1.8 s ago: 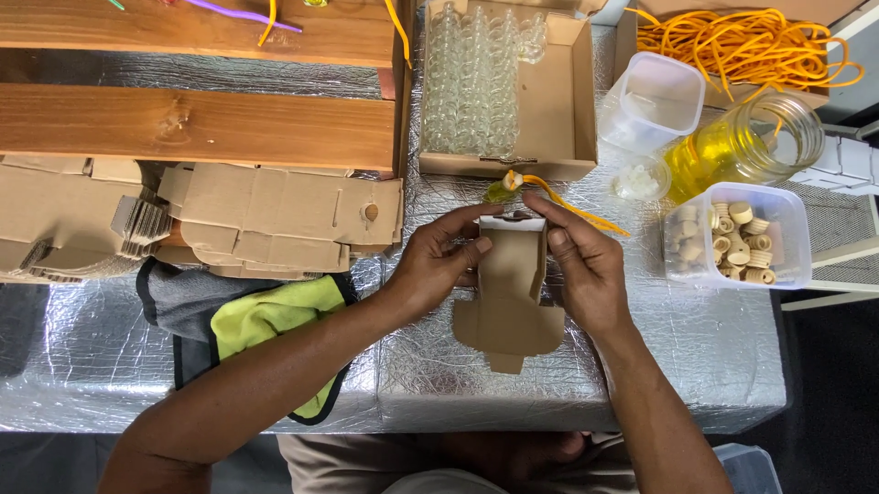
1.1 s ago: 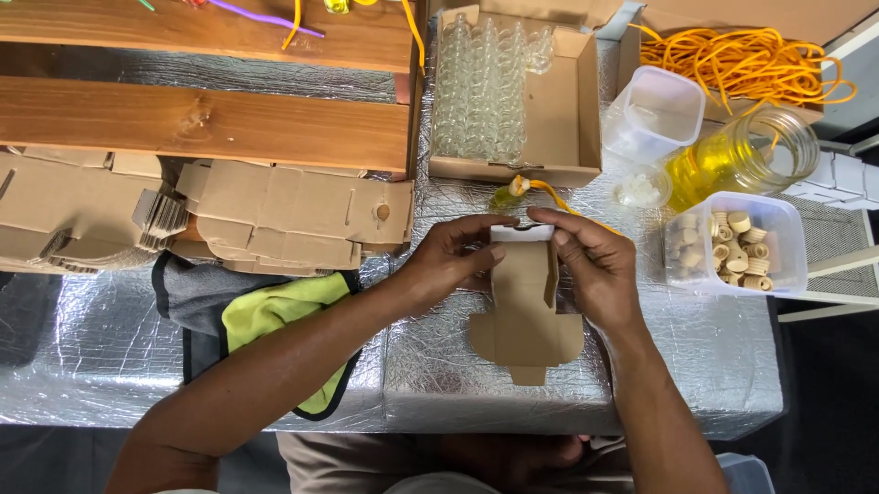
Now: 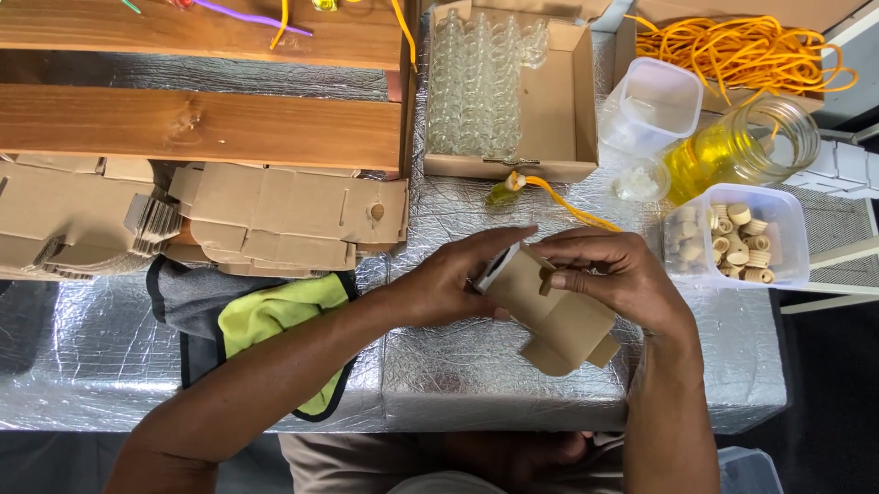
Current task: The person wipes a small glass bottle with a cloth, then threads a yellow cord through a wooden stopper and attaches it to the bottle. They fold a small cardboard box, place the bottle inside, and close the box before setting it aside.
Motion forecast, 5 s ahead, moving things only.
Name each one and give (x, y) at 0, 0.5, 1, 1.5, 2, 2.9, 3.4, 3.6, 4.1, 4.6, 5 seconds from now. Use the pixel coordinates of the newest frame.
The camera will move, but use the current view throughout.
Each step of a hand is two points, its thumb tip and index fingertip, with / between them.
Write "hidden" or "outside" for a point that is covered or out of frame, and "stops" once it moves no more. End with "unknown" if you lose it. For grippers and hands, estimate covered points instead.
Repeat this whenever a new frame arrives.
small white and brown cardboard box: (536, 296) (531, 242) (516, 229) (506, 231) (511, 220) (531, 272) (527, 269) (527, 269) (525, 264) (499, 255) (511, 245)
small bottle of yellow liquid with stopper and yellow cord: (504, 191) (504, 191) (504, 191) (504, 191) (504, 191) (504, 191) (504, 191) (505, 192) (552, 236) (509, 267) (502, 248)
left hand: (513, 315)/(531, 236) (510, 286)/(488, 207) (508, 279)/(466, 211) (510, 277)/(470, 208) (504, 268)/(462, 199) (515, 307)/(514, 226) (516, 307)/(516, 230) (518, 305)/(517, 228) (515, 303)/(513, 223) (515, 302)/(515, 222) (513, 283)/(500, 205)
right hand: (549, 282)/(536, 248) (644, 240)/(629, 253) (539, 249)/(538, 222) (533, 248)/(536, 213) (576, 231)/(606, 192) (556, 211)/(551, 175) (564, 252)/(554, 189) (523, 200)/(516, 163) (562, 230)/(559, 203) (515, 250)/(522, 235) (544, 262)/(543, 220)

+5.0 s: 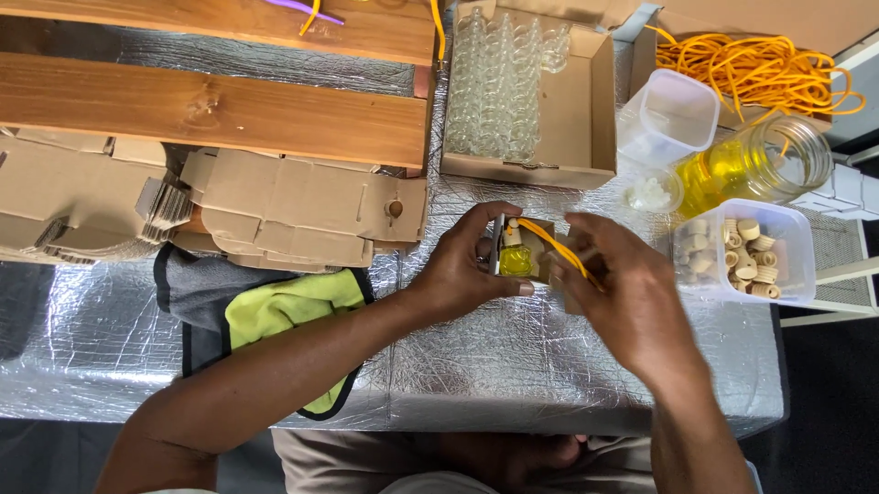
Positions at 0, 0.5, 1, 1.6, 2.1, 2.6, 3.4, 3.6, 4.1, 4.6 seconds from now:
small white and brown cardboard box: (527, 252) (518, 247) (521, 249) (538, 255) (538, 252) (510, 260) (548, 266) (546, 267) (534, 267) (530, 268)
small bottle of yellow liquid with stopper and yellow cord: (515, 254) (513, 256) (514, 254) (513, 254) (513, 251) (515, 275) (520, 261) (519, 261) (522, 264) (518, 269)
left hand: (529, 290)/(518, 211) (529, 294)/(517, 212) (528, 289)/(515, 209) (525, 293)/(518, 215) (526, 287)/(517, 211) (527, 301)/(528, 221) stops
right hand: (562, 271)/(563, 229) (538, 259)/(525, 251) (549, 258)/(527, 251) (570, 251)/(563, 219) (579, 291)/(576, 281) (511, 260)/(509, 258) (580, 242)/(570, 216) (574, 261)/(558, 221) (544, 255)/(528, 247) (566, 279)/(511, 262)

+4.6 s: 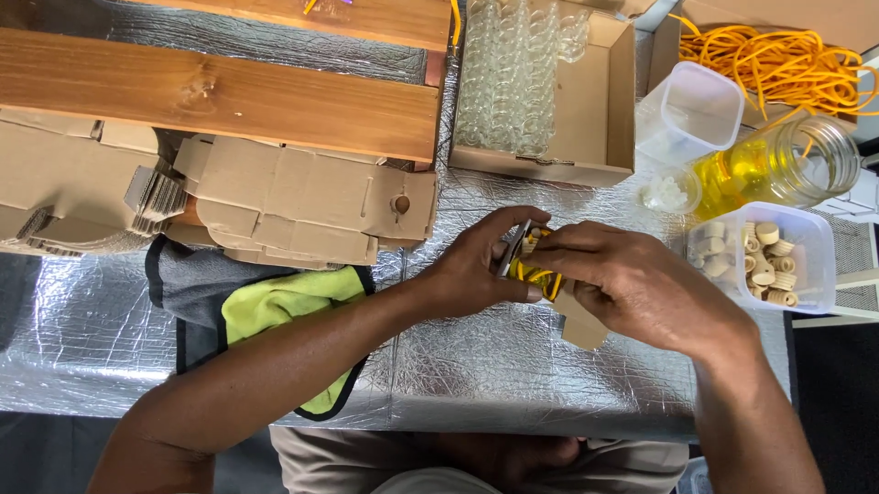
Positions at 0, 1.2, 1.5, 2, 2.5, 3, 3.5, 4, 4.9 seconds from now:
small white and brown cardboard box: (541, 269) (556, 264) (552, 263) (558, 264) (551, 271) (541, 268) (551, 268) (538, 271) (522, 267)
small bottle of yellow liquid with stopper and yellow cord: (527, 269) (526, 255) (520, 254) (527, 260) (525, 261) (515, 257) (512, 255) (512, 257) hidden
left hand: (537, 298)/(548, 220) (533, 295)/(542, 215) (533, 292)/(539, 216) (534, 297)/(541, 217) (547, 288)/(542, 226) (532, 275)/(533, 234) (532, 273)/(531, 234) (525, 274)/(533, 236) (534, 306)/(519, 178)
right hand: (580, 283)/(523, 264) (614, 294)/(619, 234) (557, 341)/(603, 211) (546, 306)/(609, 204) (533, 313)/(588, 210) (521, 318)/(549, 228) (534, 318)/(569, 227) (520, 317)/(554, 237) (514, 315)/(538, 226)

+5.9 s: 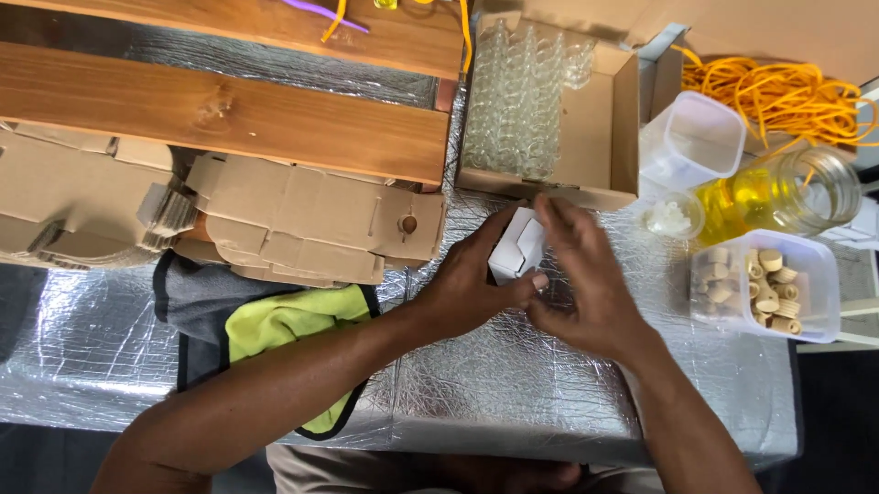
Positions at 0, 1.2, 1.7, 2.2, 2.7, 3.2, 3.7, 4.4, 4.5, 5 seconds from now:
small white and brown cardboard box: (518, 247) (542, 276) (541, 274) (536, 262) (532, 260) (534, 262) (534, 272) (543, 270) (539, 279) (536, 280)
left hand: (547, 279)/(527, 198) (546, 326)/(549, 248) (547, 324)/(548, 248) (546, 305)/(545, 239) (544, 301)/(543, 238) (544, 305)/(545, 237) (544, 317)/(549, 231) (551, 275)/(536, 255) (553, 282)/(541, 254) (545, 275)/(531, 256)
right hand: (531, 296)/(544, 198) (575, 258)/(561, 261) (576, 259)/(567, 263) (568, 263)/(556, 255) (563, 278)/(551, 256) (558, 279)/(554, 256) (550, 280)/(553, 271) (577, 256)/(553, 229) (579, 254)/(550, 236) (558, 256)/(546, 232)

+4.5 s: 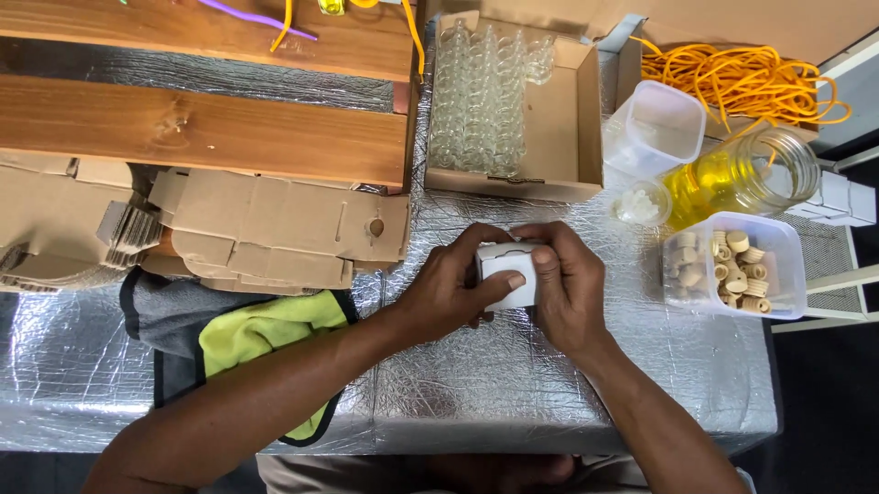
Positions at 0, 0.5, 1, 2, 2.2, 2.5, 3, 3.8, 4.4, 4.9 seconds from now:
small white and brown cardboard box: (508, 274) (512, 279) (522, 279) outside outside outside (794, 243) (779, 235) (790, 232) (783, 225)
left hand: (519, 276)/(510, 250) (513, 270)/(502, 253) (490, 255)/(501, 236) (670, 415)/(723, 423) (822, 459)/(862, 456) outside (741, 234)/(738, 233) (784, 259)/(754, 234) (796, 263)/(770, 246) (814, 251)/(799, 231)
right hand: (543, 248)/(517, 232) (524, 251)/(512, 228) (506, 274)/(524, 218) outside outside outside (800, 248)/(797, 250) (772, 242)/(765, 246) (764, 241)/(762, 243) (870, 305)/(872, 300)

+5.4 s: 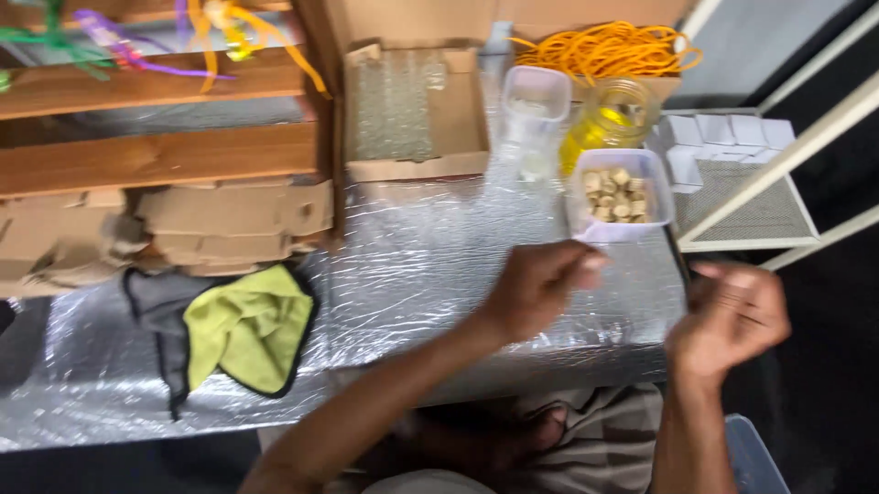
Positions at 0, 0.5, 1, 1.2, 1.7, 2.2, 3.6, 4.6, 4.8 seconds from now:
green and grey cloth: (227, 329) (227, 329) (227, 329) (227, 329) (227, 329) (227, 329) (435, 198) (430, 226) (430, 226)
left hand: (593, 261)/(602, 262) (265, 300)/(256, 286) (285, 250)/(270, 221) (294, 243)/(281, 219) (374, 226)/(375, 178) (363, 293)/(360, 286) (425, 79)/(406, 98) (436, 105)/(435, 68) (431, 106)/(435, 73)
right hand: (740, 275)/(704, 272) (356, 209)/(342, 204) (355, 207)/(349, 202) (355, 205)/(355, 205) (390, 191)/(373, 156) (480, 111)/(472, 82) (412, 148)/(424, 163) (436, 135)/(439, 141) (469, 123)/(465, 118)

